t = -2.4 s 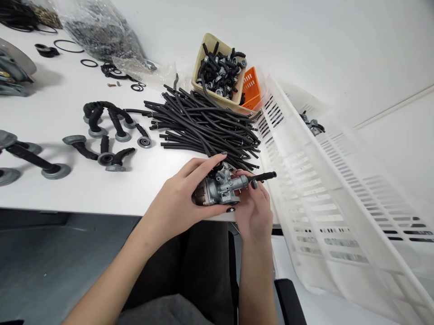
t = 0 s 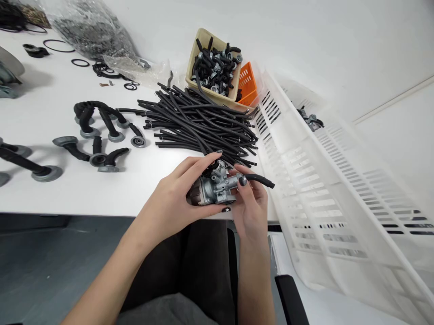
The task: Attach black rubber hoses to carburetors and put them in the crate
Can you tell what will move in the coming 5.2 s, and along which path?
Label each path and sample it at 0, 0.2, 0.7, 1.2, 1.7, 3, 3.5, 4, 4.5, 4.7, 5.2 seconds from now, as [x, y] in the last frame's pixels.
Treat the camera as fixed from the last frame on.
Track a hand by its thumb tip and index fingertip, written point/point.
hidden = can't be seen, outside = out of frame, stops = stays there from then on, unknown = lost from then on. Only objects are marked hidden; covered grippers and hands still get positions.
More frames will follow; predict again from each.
metal cap with curved black rubber boot: [256, 179] [255, 179] [252, 171] [252, 172] [249, 171] [254, 174] [249, 169] [252, 172] [251, 173] [250, 177] [252, 179]
right hand: [240, 177]/[235, 168] [240, 177]/[234, 173] [243, 180]/[237, 174] [239, 176]/[236, 165] [244, 178]/[237, 174] [242, 181]/[236, 176] [239, 178]/[238, 177] [238, 177]/[233, 169] [244, 179]/[237, 169] [240, 179]/[235, 174] [236, 181]/[233, 177]

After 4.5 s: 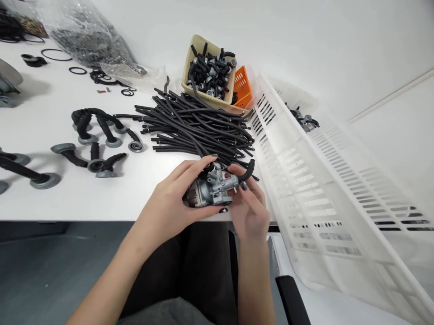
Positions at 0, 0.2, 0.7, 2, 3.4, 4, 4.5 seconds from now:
gray metal carburetor: [208, 190] [209, 191] [208, 190] [209, 190] [191, 191] [181, 201] [187, 200]
metal cap with curved black rubber boot: [247, 174] [245, 178] [247, 181] [248, 181] [214, 147] [192, 144] [206, 159]
left hand: [216, 199]/[216, 158] [216, 199]/[216, 158] [216, 201]/[217, 159] [214, 201]/[214, 158] [168, 175]/[187, 153] [151, 193]/[193, 168] [184, 192]/[193, 168]
right hand: [240, 181]/[233, 171] [236, 181]/[231, 176] [232, 183]/[229, 179] [242, 182]/[237, 171] [216, 144]/[201, 142] [190, 138]/[173, 142] [225, 112]/[217, 107]

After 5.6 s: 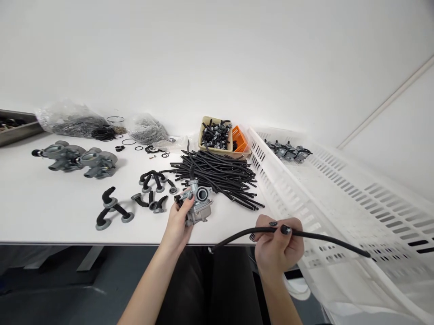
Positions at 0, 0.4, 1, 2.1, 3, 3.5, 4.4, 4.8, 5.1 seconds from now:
gray metal carburetor: [197, 202] [199, 202] [201, 202] [198, 201] [206, 210] [209, 213] [210, 223] [210, 223] [209, 227]
metal cap with curved black rubber boot: [192, 174] [195, 174] [198, 175] [195, 176] [207, 181] [212, 182] [219, 191] [221, 193] [223, 199]
long black rubber hose: [293, 233] [292, 236] [253, 225] [250, 229] [239, 208] [231, 205] [222, 208] [218, 201] [210, 202]
left hand: [195, 194]/[194, 193] [196, 195]/[193, 188] [201, 196]/[194, 189] [202, 195]/[191, 187] [203, 203]/[204, 194] [205, 206]/[209, 195] [203, 213]/[208, 203] [185, 192]/[209, 201] [201, 197]/[210, 201]
right hand: [285, 221]/[274, 229] [280, 220]/[275, 228] [222, 213]/[223, 232] [217, 216]/[220, 232] [215, 217]/[226, 226] [220, 211]/[240, 215] [221, 220]/[227, 207] [227, 226]/[230, 194] [224, 234]/[227, 190]

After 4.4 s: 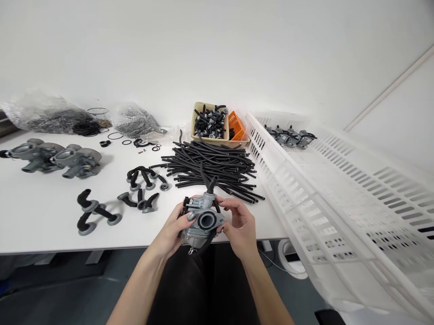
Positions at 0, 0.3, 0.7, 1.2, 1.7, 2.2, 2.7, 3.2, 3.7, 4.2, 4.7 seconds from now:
gray metal carburetor: [202, 223] [202, 225] [202, 230] [204, 227] [199, 214] [195, 203] [196, 206] [195, 206] [195, 205] [196, 206] [192, 213]
metal cap with curved black rubber boot: [212, 187] [214, 190] [216, 196] [213, 192] [206, 185] [200, 178] [202, 182] [200, 178] [200, 177] [200, 176] [196, 178]
long black rubber hose: [216, 206] [211, 199] [202, 200] [188, 215] [195, 218] [203, 221] [203, 223] [204, 221] [207, 217] [207, 221] [197, 234]
left hand: [193, 213]/[201, 200] [172, 191]/[202, 198] [191, 195]/[204, 198] [194, 198]/[207, 199] unknown
right hand: [214, 220]/[221, 204] [220, 228]/[224, 190] [217, 237]/[220, 185] [218, 229]/[221, 184] [225, 224]/[224, 224] [220, 232]/[208, 229] [219, 231]/[208, 232] [201, 228]/[221, 194] [204, 219]/[219, 183] [206, 215]/[218, 182] [219, 187]/[213, 176]

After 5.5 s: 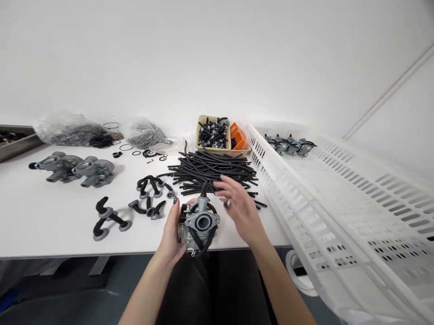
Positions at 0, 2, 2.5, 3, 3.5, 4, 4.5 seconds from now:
gray metal carburetor: [199, 224] [275, 146] [280, 150] stops
right hand: [215, 204]/[217, 179] [278, 147]/[276, 142] [323, 148]/[321, 132] unknown

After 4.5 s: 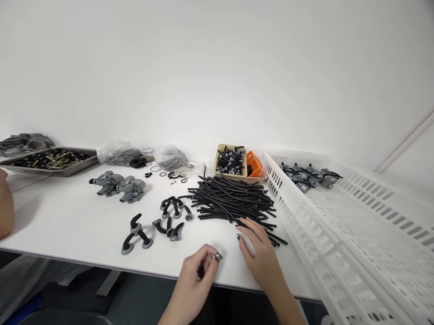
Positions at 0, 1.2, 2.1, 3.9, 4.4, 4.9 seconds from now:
metal cap with short black rubber boot: [189, 214] [189, 214] [184, 212] [182, 204] stops
left hand: [218, 254]/[218, 265] [217, 258]/[209, 275] [216, 258]/[209, 275] unknown
right hand: [243, 237]/[236, 228] [186, 214]/[184, 212] [179, 212]/[177, 212] [181, 203]/[177, 200] stops

